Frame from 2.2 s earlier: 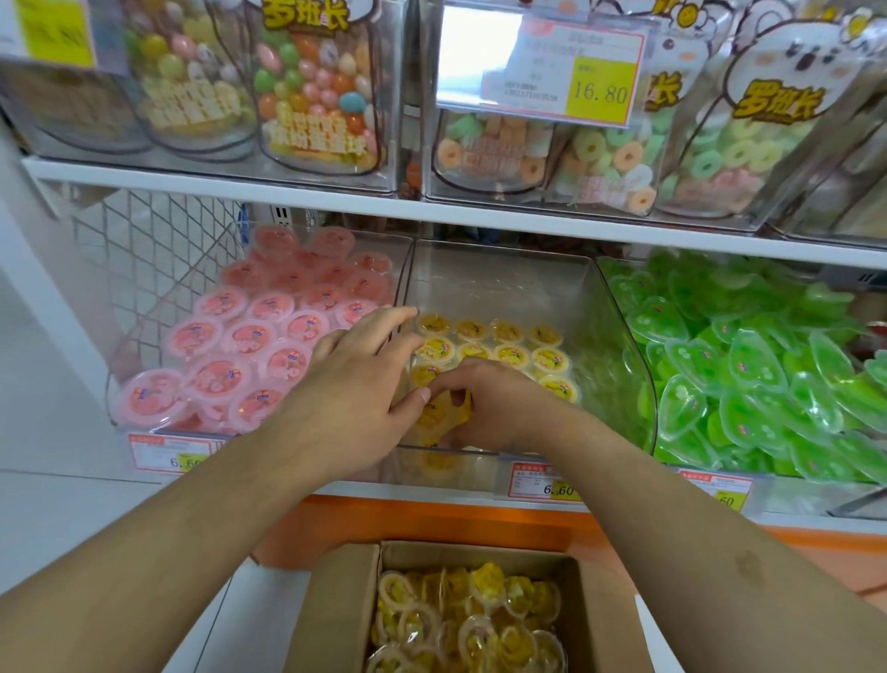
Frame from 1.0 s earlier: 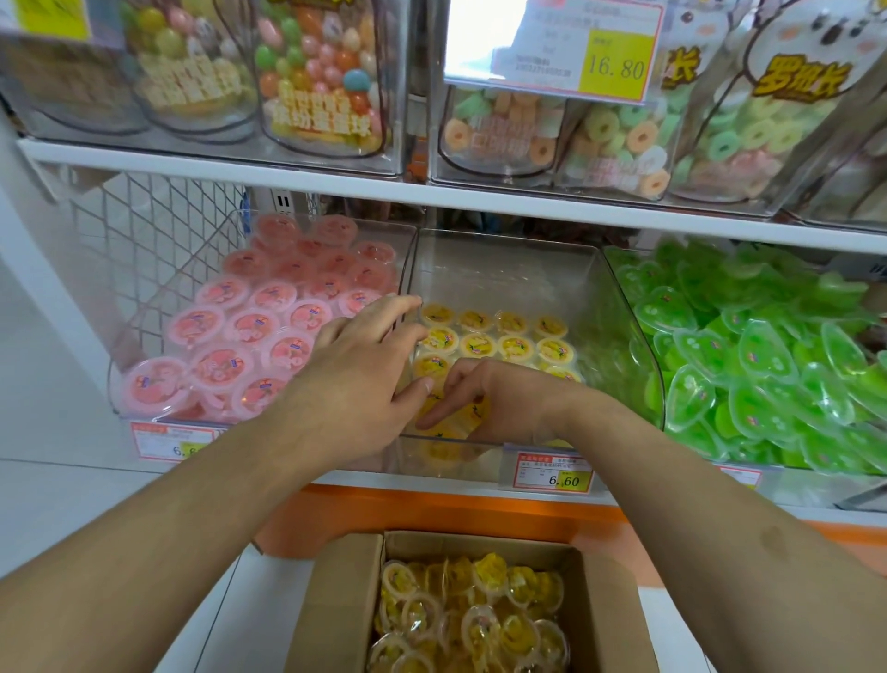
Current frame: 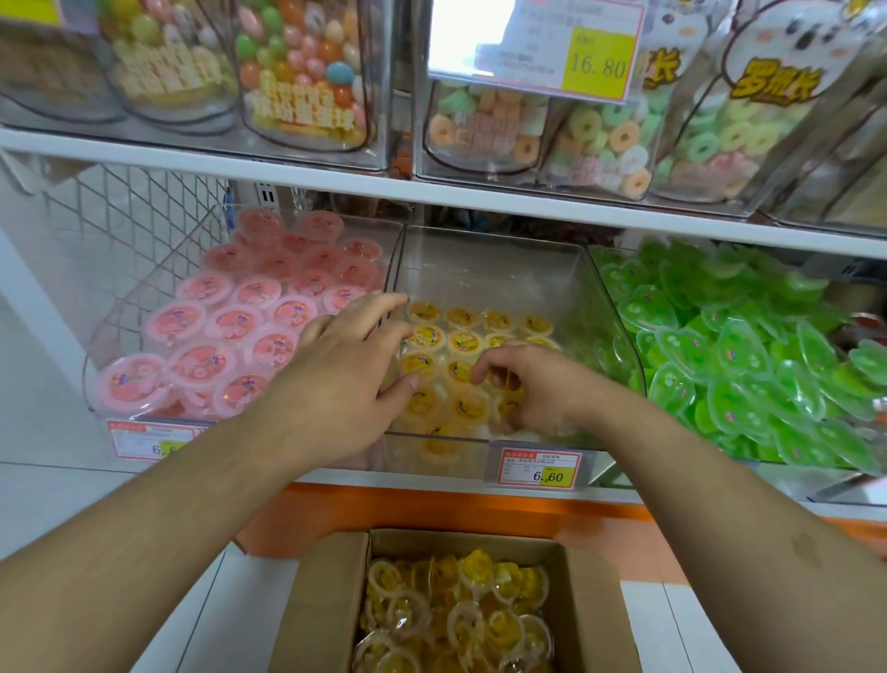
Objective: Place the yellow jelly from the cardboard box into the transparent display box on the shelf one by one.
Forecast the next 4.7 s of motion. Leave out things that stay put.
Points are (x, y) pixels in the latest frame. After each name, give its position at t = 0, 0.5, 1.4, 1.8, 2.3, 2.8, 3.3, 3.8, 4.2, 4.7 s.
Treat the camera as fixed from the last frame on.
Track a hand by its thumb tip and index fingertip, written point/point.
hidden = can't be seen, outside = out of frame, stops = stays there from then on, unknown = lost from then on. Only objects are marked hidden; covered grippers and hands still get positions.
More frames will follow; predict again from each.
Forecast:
yellow jelly cup: hidden hidden hidden (474, 658) (453, 619) (481, 541) (499, 425) (508, 361) (518, 408) (529, 434)
yellow jelly cup: hidden hidden hidden (499, 648) (511, 628) (529, 589) (531, 461) (567, 375) (596, 345) (596, 345)
left hand: (417, 376)/(413, 328) (420, 375)/(417, 323) outside/(485, 644) (481, 649)/(492, 631) (476, 648)/(476, 608) (500, 578)/(492, 509) (524, 458)/(508, 386) (513, 361)/(509, 336) (528, 393)/(516, 390) (547, 430)/(538, 418)
right hand: (499, 430)/(473, 382) (496, 427)/(485, 374) outside/(487, 615) (492, 660)/(478, 627) (514, 644)/(500, 601) (549, 582)/(517, 537) (539, 453)/(521, 422) (578, 371)/(554, 358) (612, 345)/(589, 328) (612, 346)/(587, 330)

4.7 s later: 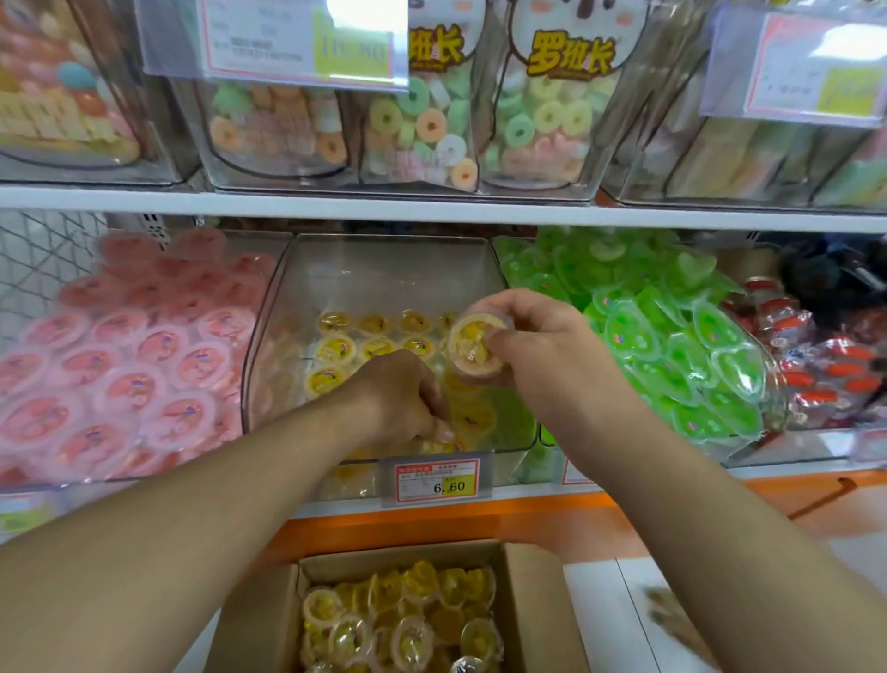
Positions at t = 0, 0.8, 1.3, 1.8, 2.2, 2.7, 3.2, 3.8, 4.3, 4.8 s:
yellow jelly cup: (477, 346) (467, 352) (423, 374) (401, 429) (413, 437) (417, 434) (424, 436) hidden hidden hidden
left hand: (455, 435)/(446, 423) (471, 439)/(436, 401) (360, 345)/(355, 323) (319, 381)/(314, 318) (322, 385)/(320, 334) (323, 381)/(322, 336) (323, 383)/(322, 342) (321, 382)/(320, 340) (321, 382)/(320, 343) (326, 490)/(336, 417)
right hand: (494, 344)/(465, 330) (479, 344)/(456, 335) (432, 361)/(424, 354) (405, 421)/(389, 413) (409, 444)/(403, 431) (400, 453)/(411, 411) (417, 451)/(418, 410) (450, 439)/(421, 412) (448, 439)/(426, 413) (397, 479)/(404, 447)

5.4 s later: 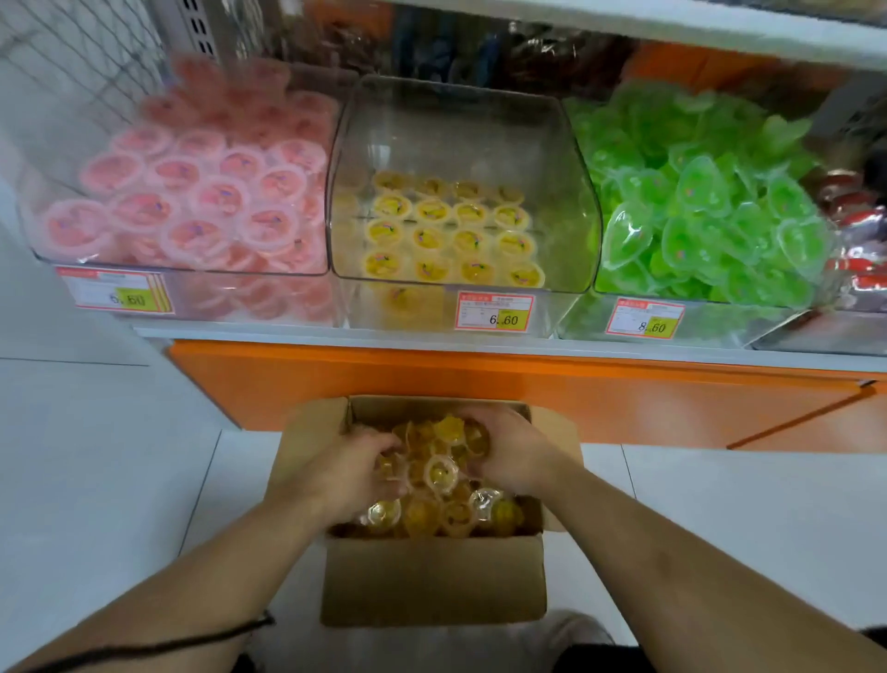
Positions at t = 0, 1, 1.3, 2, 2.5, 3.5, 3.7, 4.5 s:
yellow jelly cup: hidden (418, 436) (414, 440) (419, 438) (409, 430) (439, 194) (422, 168) (369, 172)
yellow jelly cup: hidden (457, 438) (458, 438) (454, 439) (459, 435) (484, 213) (467, 183) (431, 184)
left hand: (409, 489)/(406, 445) (413, 436)/(418, 413) (411, 441)/(411, 415) (414, 441)/(416, 416) (400, 424)/(417, 414) (448, 201)/(440, 168) (432, 171)/(419, 149) (364, 172)/(357, 105)
right hand: (457, 471)/(452, 411) (453, 453)/(448, 423) (457, 455)/(449, 423) (451, 450)/(450, 418) (460, 449)/(456, 418) (451, 257)/(442, 158) (423, 216)/(423, 147) (441, 185)/(431, 169)

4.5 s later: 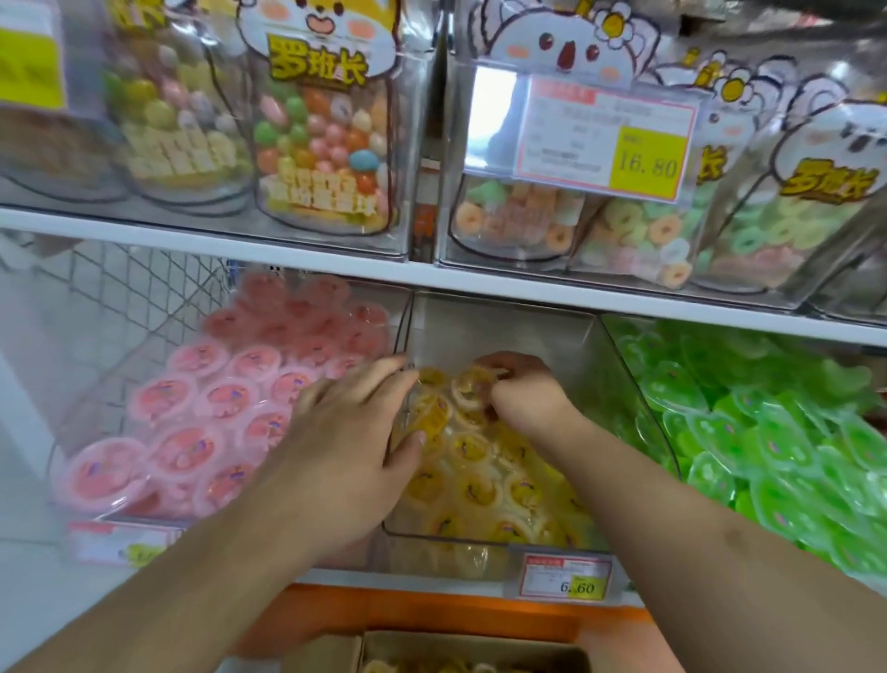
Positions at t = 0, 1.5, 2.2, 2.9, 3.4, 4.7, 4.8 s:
yellow jelly cup: (430, 413) (444, 431) (474, 374) stops
yellow jelly cup: (474, 389) (432, 369) stops
left hand: (426, 417)/(421, 347) (428, 422)/(423, 357) (429, 422)/(424, 359) (427, 421)/(425, 357) (461, 504)/(452, 409) outside outside
right hand: (485, 392)/(474, 375) (433, 457)/(443, 421) (467, 382)/(473, 364) (470, 379)/(467, 361) (484, 447)/(485, 412) outside outside

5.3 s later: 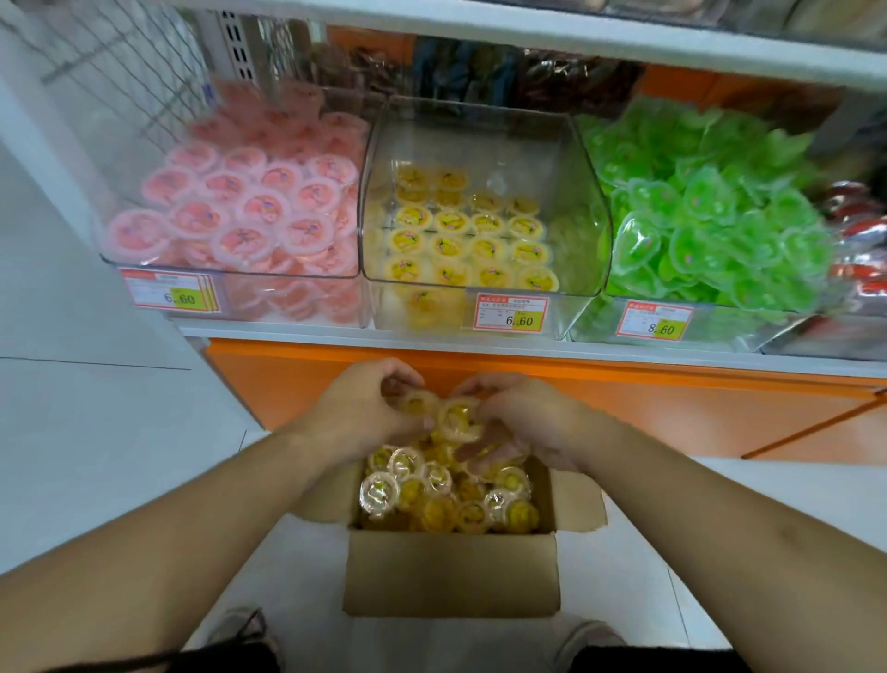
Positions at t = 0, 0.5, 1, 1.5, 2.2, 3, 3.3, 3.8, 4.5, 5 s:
yellow jelly cup: (420, 408) (446, 348) (445, 218) (437, 194) (408, 210) (408, 215) (408, 215) (408, 215) (413, 203) (411, 199)
yellow jelly cup: (460, 419) (487, 366) (499, 257) (483, 224) (444, 230) (490, 193) (490, 189) stops
left hand: (434, 430)/(428, 390) (453, 346)/(451, 332) (463, 244)/(454, 228) (446, 244)/(442, 193) (392, 240)/(387, 161) (387, 233)/(386, 160) (391, 227)/(386, 158) stops
right hand: (473, 420)/(453, 406) (471, 352)/(457, 338) (489, 263)/(489, 241) (439, 244)/(446, 199) (404, 243)/(412, 209) (476, 205)/(494, 171) (479, 202)/(498, 177) (490, 201)/(510, 177) (417, 235)/(428, 209) (412, 222)/(422, 201)

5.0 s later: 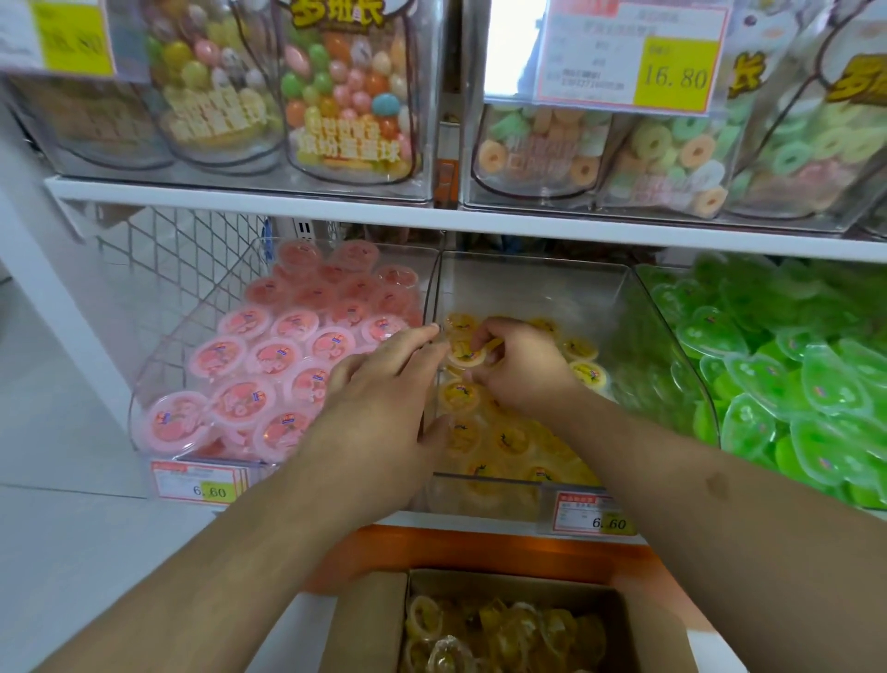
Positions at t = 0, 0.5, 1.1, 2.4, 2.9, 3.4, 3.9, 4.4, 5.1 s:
yellow jelly cup: hidden hidden hidden outside outside (648, 391) (604, 333) (604, 333) (633, 323)
yellow jelly cup: hidden hidden hidden (495, 638) (668, 640) (764, 412) (725, 399) (731, 394) (629, 387)
left hand: (451, 408)/(449, 327) (455, 404)/(450, 321) (458, 610)/(459, 534) (463, 651)/(446, 650) outside/(607, 630) (638, 431)/(606, 378) (596, 353)/(594, 319) (584, 348)/(593, 323) (513, 357)/(502, 312)
right hand: (465, 376)/(476, 354) (465, 378)/(472, 345) (475, 629)/(471, 591) (511, 651)/(499, 624) (676, 611)/(615, 604) (725, 443)/(722, 380) (691, 429)/(689, 359) (686, 426)/(693, 361) (599, 420)/(614, 349)

